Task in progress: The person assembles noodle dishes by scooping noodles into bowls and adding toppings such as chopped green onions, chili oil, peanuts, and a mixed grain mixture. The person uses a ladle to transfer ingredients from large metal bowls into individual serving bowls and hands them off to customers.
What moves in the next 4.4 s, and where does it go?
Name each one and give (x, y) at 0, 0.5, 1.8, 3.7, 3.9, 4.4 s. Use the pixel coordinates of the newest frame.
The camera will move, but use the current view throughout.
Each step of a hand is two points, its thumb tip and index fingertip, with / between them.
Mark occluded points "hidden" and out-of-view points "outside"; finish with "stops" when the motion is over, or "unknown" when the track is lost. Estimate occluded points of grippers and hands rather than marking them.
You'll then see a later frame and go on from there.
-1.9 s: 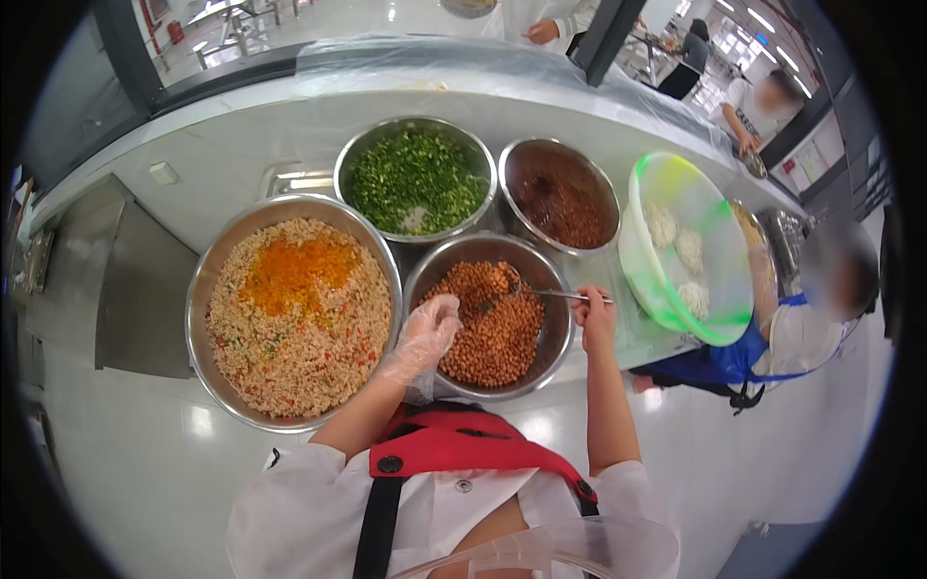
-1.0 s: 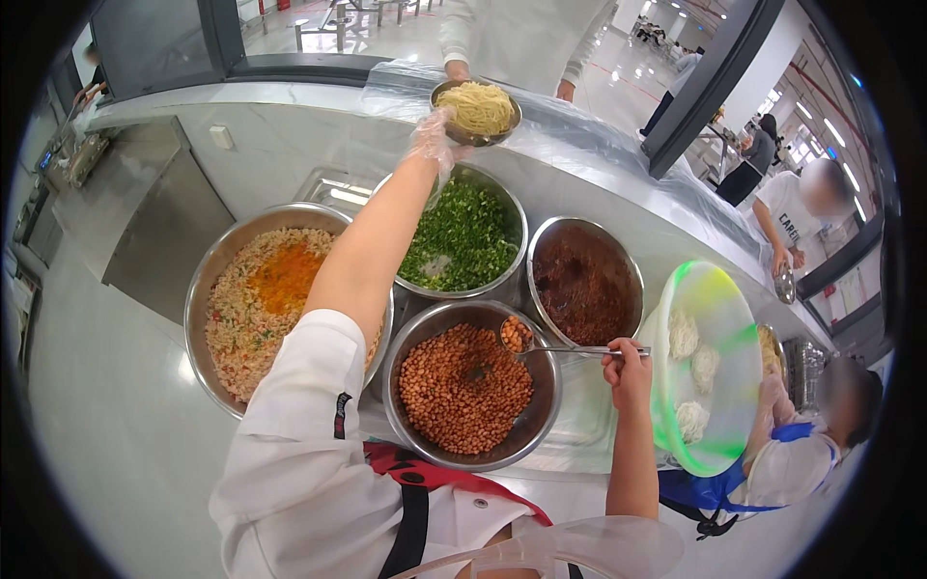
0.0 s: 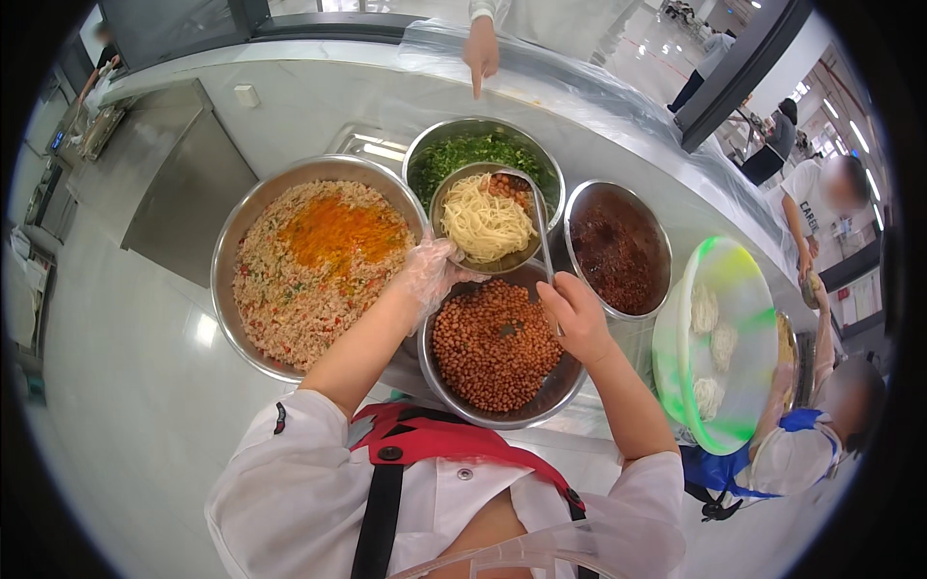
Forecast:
long-handled steel ladle: (542, 229) (533, 232) (499, 191) (305, 272) (325, 264) (318, 211)
steel bowl of yellow noodles: (488, 217) (472, 222) (368, 213) (179, 353) (175, 351) (212, 311)
left hand: (461, 243)/(454, 213) (444, 244)/(439, 219) (355, 271)/(353, 244) (223, 384)/(223, 361) (224, 374)/(225, 357) (262, 327)/(245, 306)
right hand: (547, 309)/(542, 285) (547, 320)/(538, 295) (515, 176)/(512, 176) (327, 263)/(325, 266) (344, 234)/(342, 242) (354, 175)/(349, 188)

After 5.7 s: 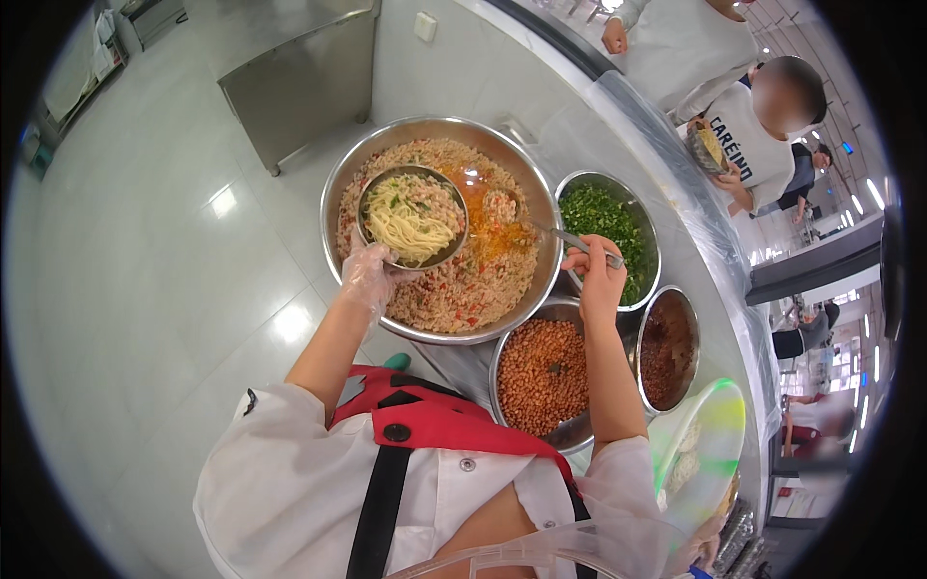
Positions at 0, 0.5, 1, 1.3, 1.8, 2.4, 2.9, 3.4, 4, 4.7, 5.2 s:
long-handled steel ladle: (547, 229) (634, 218) (667, 334) (676, 357) (645, 333) (656, 365) (627, 392) (560, 382) (637, 365) (633, 266) (591, 260)
steel bowl of yellow noodles: (413, 217) (549, 191) (635, 107) (684, 57) (684, 57) hidden hidden hidden hidden hidden hidden
steel bowl of yellow noodles: (707, 146) (707, 146) (707, 146) (707, 146) (660, 175) (613, 249) (588, 284) (550, 285) (552, 294) (534, 246) (497, 231)
left hand: (391, 257)/(376, 223) (499, 213)/(502, 189) (582, 109)/(585, 95) (613, 60)/(601, 63) (661, 183)/(660, 183) (596, 257)/(593, 244) (561, 288)/(561, 292) (505, 290)/(504, 297) (521, 309)/(522, 274) (502, 266)/(509, 260) (459, 253)/(465, 242)
right hand: (596, 241)/(583, 239) (620, 292)/(627, 277) (689, 369)/(684, 364) (685, 378)/(682, 373) (638, 344)/(640, 341) (671, 384)/(665, 379) (653, 418)/(646, 412) (568, 390)/(562, 387) (644, 415)/(639, 406) (645, 297)/(642, 290) (610, 251)/(605, 252)

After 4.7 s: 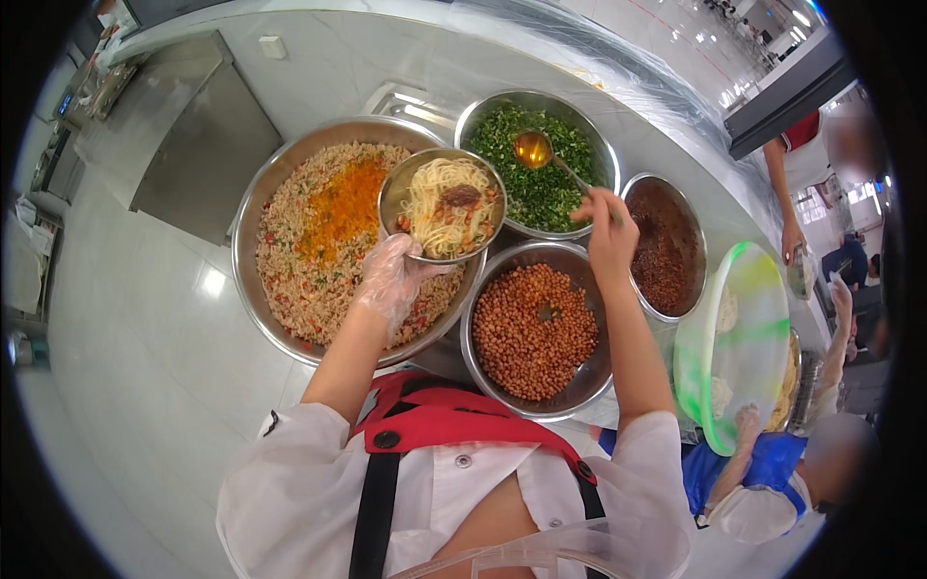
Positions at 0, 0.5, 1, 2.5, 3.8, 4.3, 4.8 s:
long-handled steel ladle: (566, 169) (535, 181) (517, 177) (351, 175) (681, 243) (649, 256) (647, 280)
steel bowl of yellow noodles: (442, 206) (389, 201) (391, 206) (203, 321) (490, 9) outside outside
left hand: (417, 244)/(425, 232) (372, 252)/(375, 238) (405, 238)/(395, 211) (277, 329)/(260, 300) (430, 29)/(432, 26) outside (592, 58)/(581, 65)
right hand: (597, 199)/(590, 191) (550, 163)/(547, 166) (567, 225)/(557, 219) (391, 139)/(383, 147) (706, 258)/(700, 254) (649, 270)/(649, 265) (668, 291)/(660, 288)

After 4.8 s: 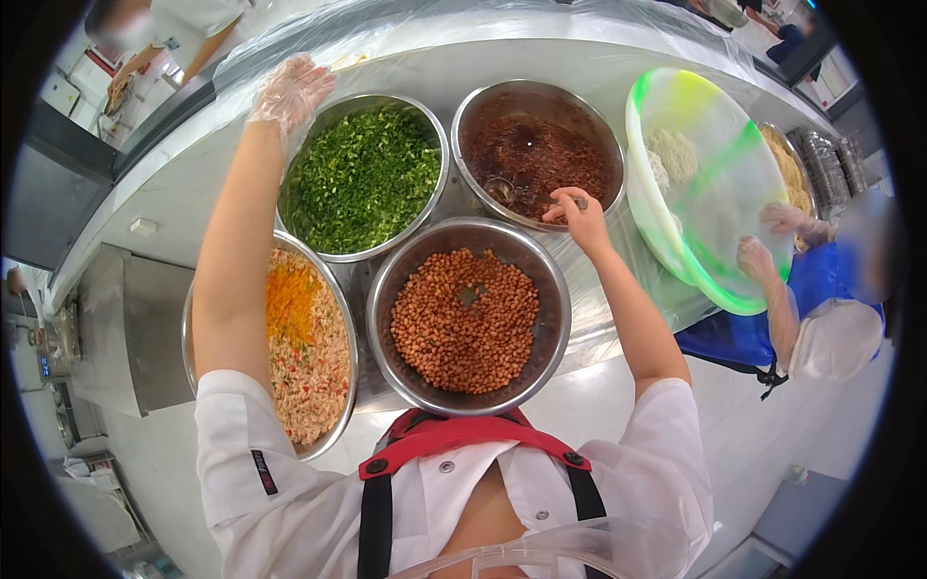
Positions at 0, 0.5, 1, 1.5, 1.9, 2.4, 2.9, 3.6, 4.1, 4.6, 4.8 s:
long-handled steel ladle: (533, 198) (559, 187) (504, 297) (486, 327) (444, 277) (316, 324) (332, 200) (362, 185) (248, 322) (236, 354) (250, 352)
steel bowl of white rice noodles: outside outside (306, 102) (273, 237) (262, 329) (263, 334) (247, 320) (235, 337) (228, 367) (213, 461) (211, 476)
left hand: (301, 56)/(311, 63) (335, 20)/(324, 41) (318, 44)/(337, 36) (266, 255)/(274, 229) (287, 352)/(272, 316) (294, 347)/(275, 316) (279, 343)/(262, 316) (268, 361)/(251, 338) (267, 370)/(250, 356) (252, 477)/(240, 460) (251, 492)/(234, 478)
right hand: (564, 194)/(554, 195) (602, 186)/(591, 187) (543, 292)/(534, 295) (517, 324)/(509, 326) (528, 272)/(508, 268) (394, 386)/(365, 380) (370, 197)/(364, 195) (368, 166)/(368, 169) (320, 353)/(298, 361) (254, 357)/(251, 351) (248, 339)/(251, 340)

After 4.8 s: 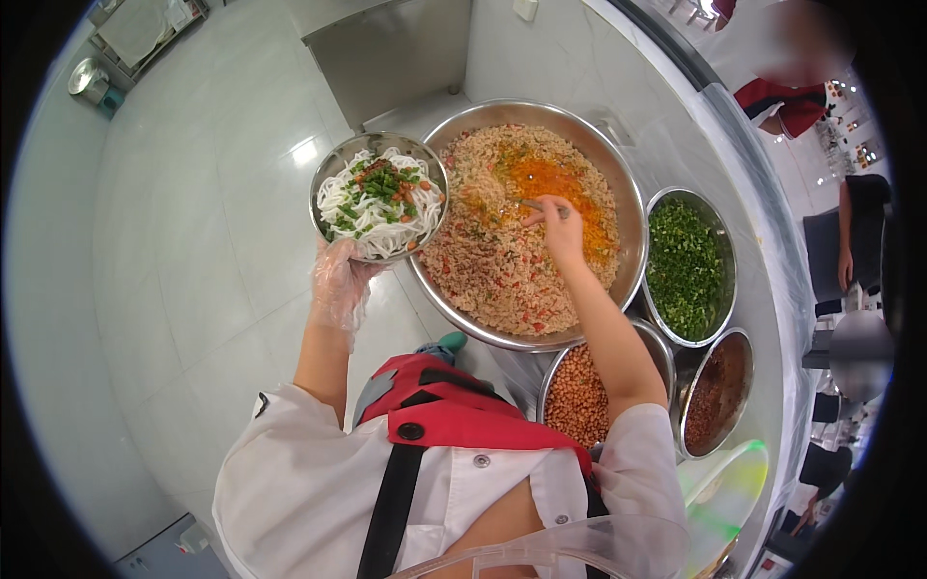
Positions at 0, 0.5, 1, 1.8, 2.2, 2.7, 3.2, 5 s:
long-handled steel ladle: (524, 203) (619, 197) (721, 271) (668, 299) (595, 220) (621, 208) (608, 205) (695, 405)
steel bowl of white rice noodles: (380, 197) (486, 197) (632, 214) (629, 126) (516, 161) (500, 181) (559, 191) (761, 89)
left hand: (358, 249)/(352, 211) (460, 228)/(440, 192) (580, 231)/(582, 197) (589, 125)/(593, 122) (477, 186)/(483, 166) (469, 211)/(459, 177) (527, 213)/(519, 184) (790, 201)/(769, 200)
right hand: (545, 201)/(536, 201) (662, 219)/(646, 213) (710, 350)/(714, 332) (699, 325)/(691, 319) (615, 219)/(609, 220) (665, 211)/(653, 209) (614, 301)/(604, 272) (692, 418)/(693, 414)

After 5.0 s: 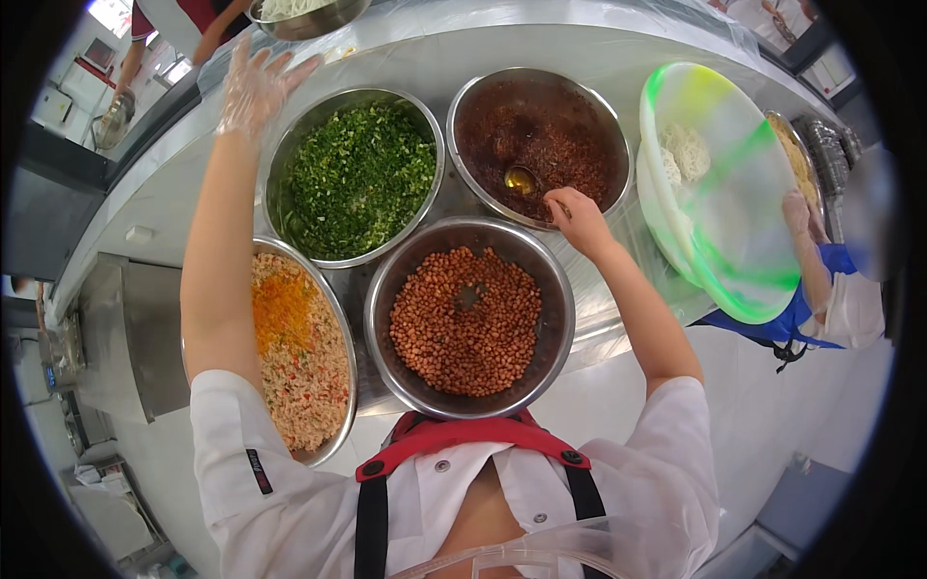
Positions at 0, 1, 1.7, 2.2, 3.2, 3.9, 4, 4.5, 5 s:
long-handled steel ladle: (536, 191) (549, 223) (472, 305) (357, 331) (398, 200) (307, 224) (268, 279) (215, 314) (265, 376)
steel bowl of white rice noodles: (307, 10) (303, 226) (283, 340) (307, 318) (271, 326) (278, 311) (276, 311) (241, 389) (222, 467)
left hand: (249, 38)/(275, 50) (289, 292)/(292, 249) (286, 392)/(275, 361) (307, 371)/(285, 331) (275, 369)/(261, 340) (285, 354)/(266, 334) (286, 355)/(267, 331) (260, 424)/(240, 403) (253, 492)/(237, 479)
right hand: (552, 202)/(549, 196) (613, 218)/(597, 221) (494, 297)/(488, 296) (441, 402)/(422, 393) (402, 196)/(401, 192) (339, 201)/(335, 204) (328, 288)/(314, 288) (261, 320)/(253, 319) (269, 360)/(272, 360)

